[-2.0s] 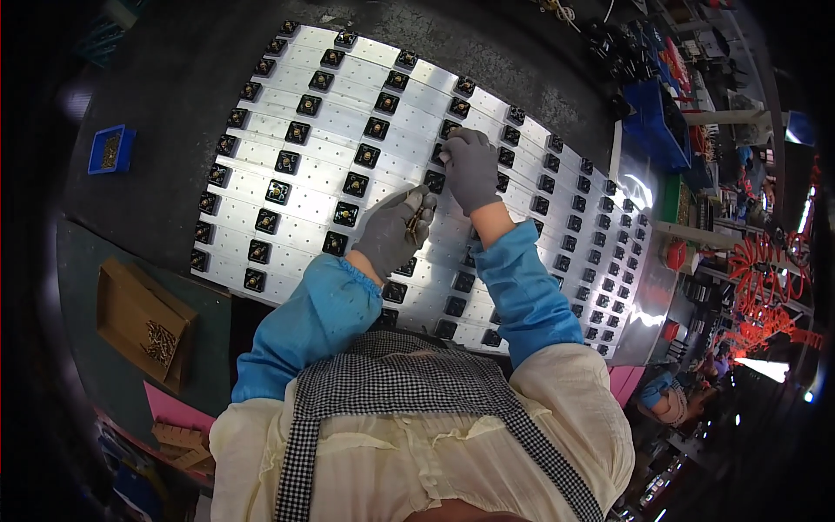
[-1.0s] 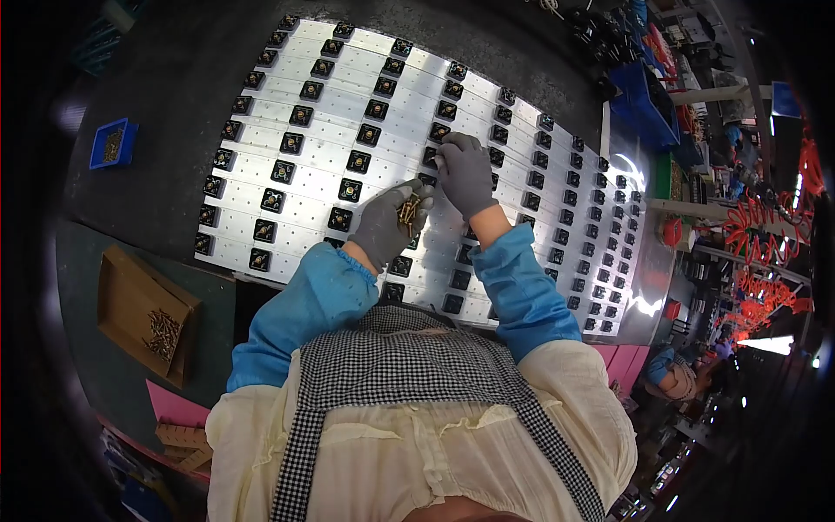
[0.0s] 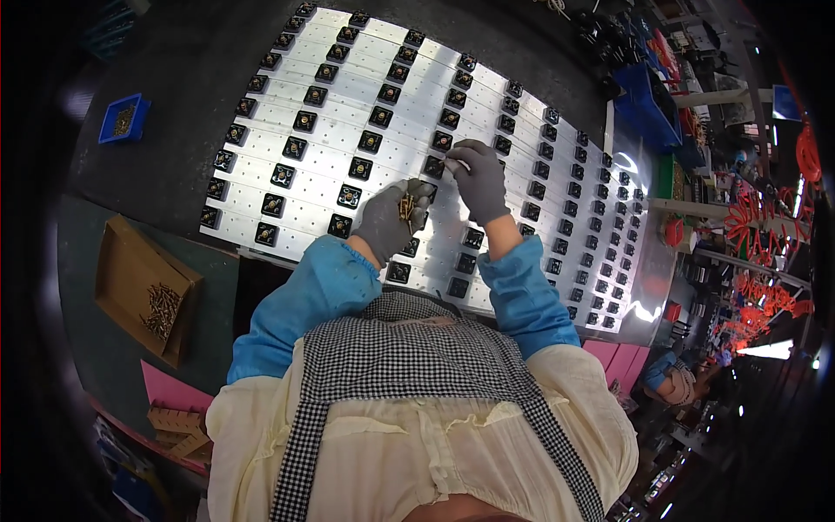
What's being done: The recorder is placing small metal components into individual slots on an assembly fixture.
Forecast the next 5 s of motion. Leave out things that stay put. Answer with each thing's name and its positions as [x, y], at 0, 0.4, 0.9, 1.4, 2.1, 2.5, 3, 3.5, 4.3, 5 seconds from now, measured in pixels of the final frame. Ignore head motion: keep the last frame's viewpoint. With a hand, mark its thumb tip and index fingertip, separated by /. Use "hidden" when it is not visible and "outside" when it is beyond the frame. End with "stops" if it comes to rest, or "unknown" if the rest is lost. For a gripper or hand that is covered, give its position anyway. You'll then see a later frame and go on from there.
handful of small brass pins: [407, 209] [404, 217] [409, 218] [396, 220] [386, 222] [380, 224] [379, 230] [377, 236] [375, 249] [373, 261]
left hand: [403, 181]/[419, 183] [404, 183]/[417, 183] [407, 183]/[419, 185] [391, 202]/[408, 195] [410, 209]/[422, 215] [382, 207]/[395, 202] [397, 219]/[410, 225] [379, 215]/[393, 220] [392, 233]/[405, 245] [373, 242]/[390, 237]
right hand: [447, 164]/[449, 156] [439, 168]/[441, 164] [428, 190]/[427, 180] [434, 194]/[437, 190] [427, 213]/[422, 202] [424, 217]/[425, 212] [420, 223]/[418, 211] [416, 243]/[418, 239] [415, 250]/[414, 235] [406, 272]/[407, 264]

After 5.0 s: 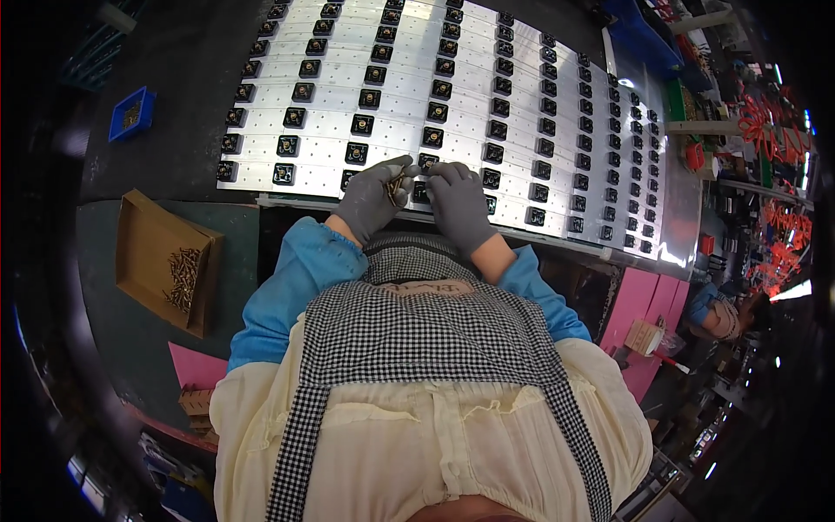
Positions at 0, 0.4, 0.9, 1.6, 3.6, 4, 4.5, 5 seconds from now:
handful of small brass pins: [395, 187] [398, 190] [439, 198] [456, 207] [466, 180] [472, 181] [455, 182] [467, 177]
left hand: [392, 166]/[408, 161] [395, 161]/[409, 167] [441, 179]/[449, 175] [467, 183]/[478, 189] [467, 186]/[472, 168] [476, 185]/[484, 171] [457, 168]/[467, 163] [480, 172]/[472, 171]
right hand: [431, 192]/[431, 184] [430, 186]/[433, 171] [463, 184]/[465, 177] [488, 205]/[491, 199] [495, 174]/[498, 164] [488, 176]/[485, 169] [496, 153]/[500, 146] [495, 160]/[495, 149]

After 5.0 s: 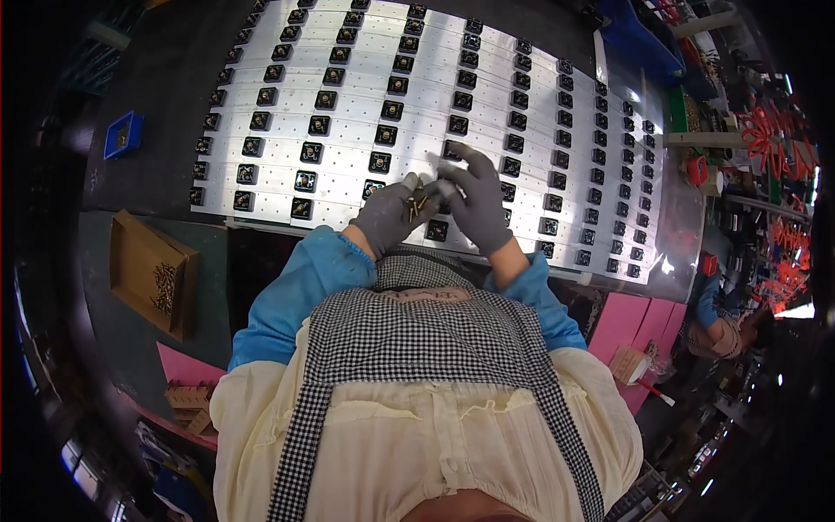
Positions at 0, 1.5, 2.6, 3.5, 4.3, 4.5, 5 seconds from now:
left hand: [428, 198]/[423, 195] [413, 168]/[426, 176] [409, 164]/[418, 167] [421, 175]/[435, 169] [420, 161]/[435, 168] [431, 171]/[438, 187] [414, 156]/[429, 157]
right hand: [442, 184]/[443, 172] [437, 178]/[429, 168] [464, 125]/[463, 119] [474, 104]/[474, 101] [436, 148]/[425, 143] [436, 169]/[422, 168] [475, 77]/[476, 74]

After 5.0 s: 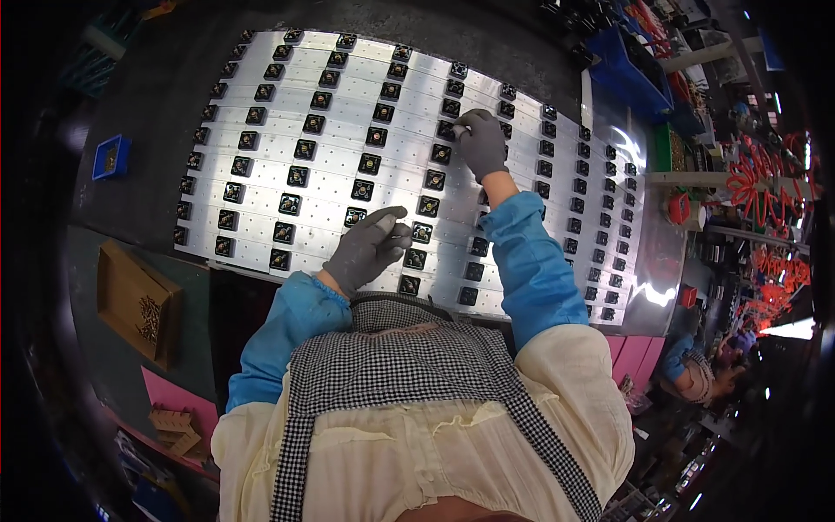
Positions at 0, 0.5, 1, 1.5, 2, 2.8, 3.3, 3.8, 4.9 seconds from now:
handful of small brass pins: hidden hidden hidden hidden hidden [141, 317] hidden hidden [374, 174]
left hand: [389, 215]/[404, 213] [378, 191]/[391, 196] [384, 187]/[401, 189] [307, 221]/[325, 210] [144, 299]/[125, 303] [137, 313]/[131, 316] [138, 340]/[136, 336] [163, 222]/[166, 205] [369, 149]/[387, 146]
right hand: [457, 126]/[457, 123] [446, 130]/[451, 120] [449, 126]/[448, 120] [454, 105]/[456, 102] [462, 111]/[464, 104] [407, 162]/[406, 157] [380, 180]/[379, 169] [386, 187]/[384, 177] [470, 83]/[473, 81]

